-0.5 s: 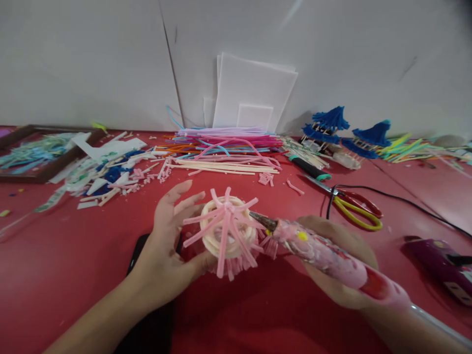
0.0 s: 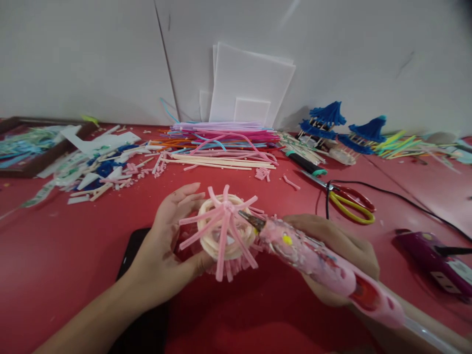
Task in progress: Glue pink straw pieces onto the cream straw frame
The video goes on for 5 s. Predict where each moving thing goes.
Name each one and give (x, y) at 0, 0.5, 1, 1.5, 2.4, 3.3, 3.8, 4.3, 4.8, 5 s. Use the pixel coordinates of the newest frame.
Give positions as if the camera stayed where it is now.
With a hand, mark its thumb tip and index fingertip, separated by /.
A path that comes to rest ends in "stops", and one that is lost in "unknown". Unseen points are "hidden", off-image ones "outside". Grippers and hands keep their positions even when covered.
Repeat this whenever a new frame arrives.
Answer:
pink hot glue gun: (324, 264) (319, 265) (319, 262) (344, 265) (327, 262) (335, 267) (338, 281) (311, 212) (304, 203) (304, 203)
cream straw frame with pink straw roof: (226, 232) (225, 231) (224, 232) (222, 224) (221, 223) (221, 221) (222, 225) (222, 236) (234, 244) (235, 250)
left hand: (222, 253)/(204, 194) (222, 250)/(207, 193) (221, 252)/(206, 195) (215, 237)/(207, 191) (215, 236)/(206, 193) (215, 241)/(208, 193) (214, 241)/(206, 196) (212, 244)/(206, 199) (215, 255)/(193, 188) unknown
right hand: (295, 249)/(284, 232) (295, 250)/(283, 240) (295, 244)/(285, 238) (310, 258)/(295, 237) (317, 255)/(307, 245) (325, 253)/(315, 249) (330, 246)/(321, 251) (338, 219)/(315, 203) (311, 226)/(304, 226) (293, 231)/(289, 234)

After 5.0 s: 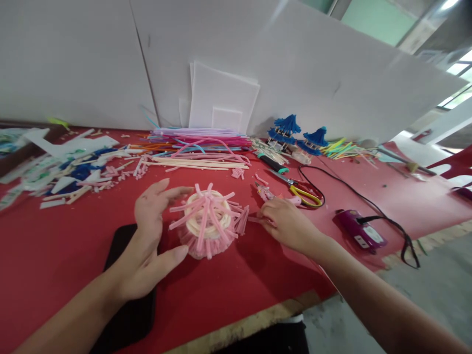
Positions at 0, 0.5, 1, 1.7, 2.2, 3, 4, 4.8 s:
short pink straw piece: (256, 219) (252, 205) (242, 196) (239, 220) (231, 212) (228, 205) (224, 214) (223, 213)
right hand: (262, 219)/(259, 222) (262, 205)/(257, 207) (248, 193)/(247, 200) (236, 237)/(250, 238) (260, 225)/(245, 231) (253, 227)/(243, 227) (237, 228)/(233, 230) (232, 232)/(236, 234)

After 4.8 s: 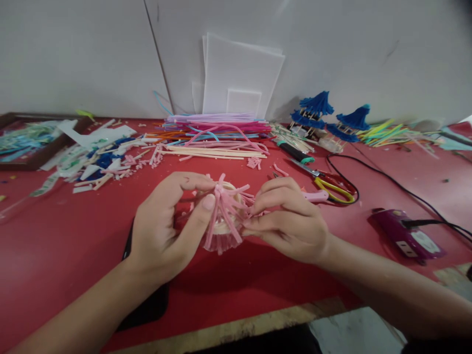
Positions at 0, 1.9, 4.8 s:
pink hot glue gun: (310, 195) (310, 195) (319, 228)
left hand: (207, 199)/(215, 190) (228, 227)/(194, 186) (201, 226)/(193, 189)
right hand: (245, 228)/(250, 231) (292, 214)/(276, 192) (301, 220)/(285, 208)

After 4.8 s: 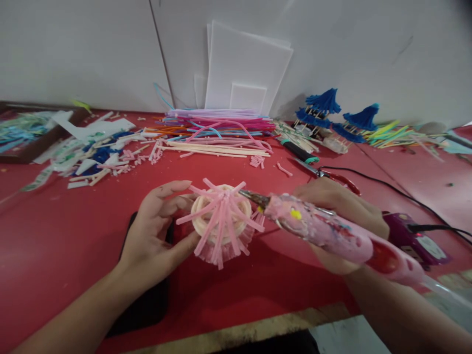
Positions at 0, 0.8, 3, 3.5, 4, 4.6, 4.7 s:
pink hot glue gun: (333, 234) (321, 243) (318, 197) stops
short pink straw piece: hidden hidden (285, 185) (266, 124) (263, 164) (269, 167) (269, 163)
left hand: (202, 227)/(195, 188) (199, 225)/(187, 181) unknown
right hand: (312, 225)/(294, 211) (318, 224)/(305, 228) (290, 190)/(285, 194) (259, 127)/(257, 139) (266, 168)/(268, 182) (278, 180)/(305, 184) (288, 178)/(300, 178)

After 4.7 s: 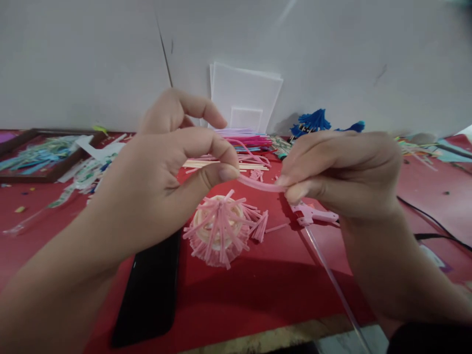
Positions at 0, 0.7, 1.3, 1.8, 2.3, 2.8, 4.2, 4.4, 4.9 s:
pink hot glue gun: (307, 212) (307, 212) (307, 212) (307, 212) (307, 212) (307, 212) (302, 209) (303, 206) (324, 207)
cream straw frame with pink straw roof: (219, 228) (219, 228) (227, 229) (224, 229) (222, 229) (223, 230) (223, 226) (223, 223) (227, 221)
short pink straw piece: (261, 186) (242, 219) (238, 219) (236, 218) (236, 219) (236, 218) hidden hidden hidden
left hand: (231, 164)/(230, 173) (209, 200)/(209, 170) (217, 213)/(211, 183) (216, 212)/(207, 181) (217, 213)/(211, 181) (221, 213)/(213, 185) (215, 202)/(211, 183) (243, 254)/(210, 178) (212, 228)/(218, 192)
right hand: (274, 197)/(283, 197) (264, 233)/(260, 233) (260, 233)/(249, 233) (256, 230)/(246, 232) (255, 232)/(247, 237) (249, 236)/(244, 231) (317, 218)/(303, 205) (313, 212)/(305, 202) (304, 216)/(297, 212)

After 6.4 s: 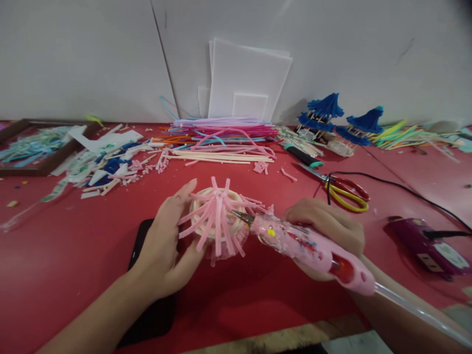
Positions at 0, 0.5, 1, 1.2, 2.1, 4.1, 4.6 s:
pink hot glue gun: (306, 248) (303, 245) (303, 246) (307, 247) (326, 257) (325, 207) (325, 207)
short pink straw piece: hidden hidden hidden hidden hidden (283, 238) (278, 147)
right hand: (293, 229)/(287, 229) (291, 224)/(287, 231) (292, 224)/(289, 232) (294, 226)/(291, 232) (314, 226)/(308, 235) (291, 227)/(286, 235) (278, 153)/(282, 149)

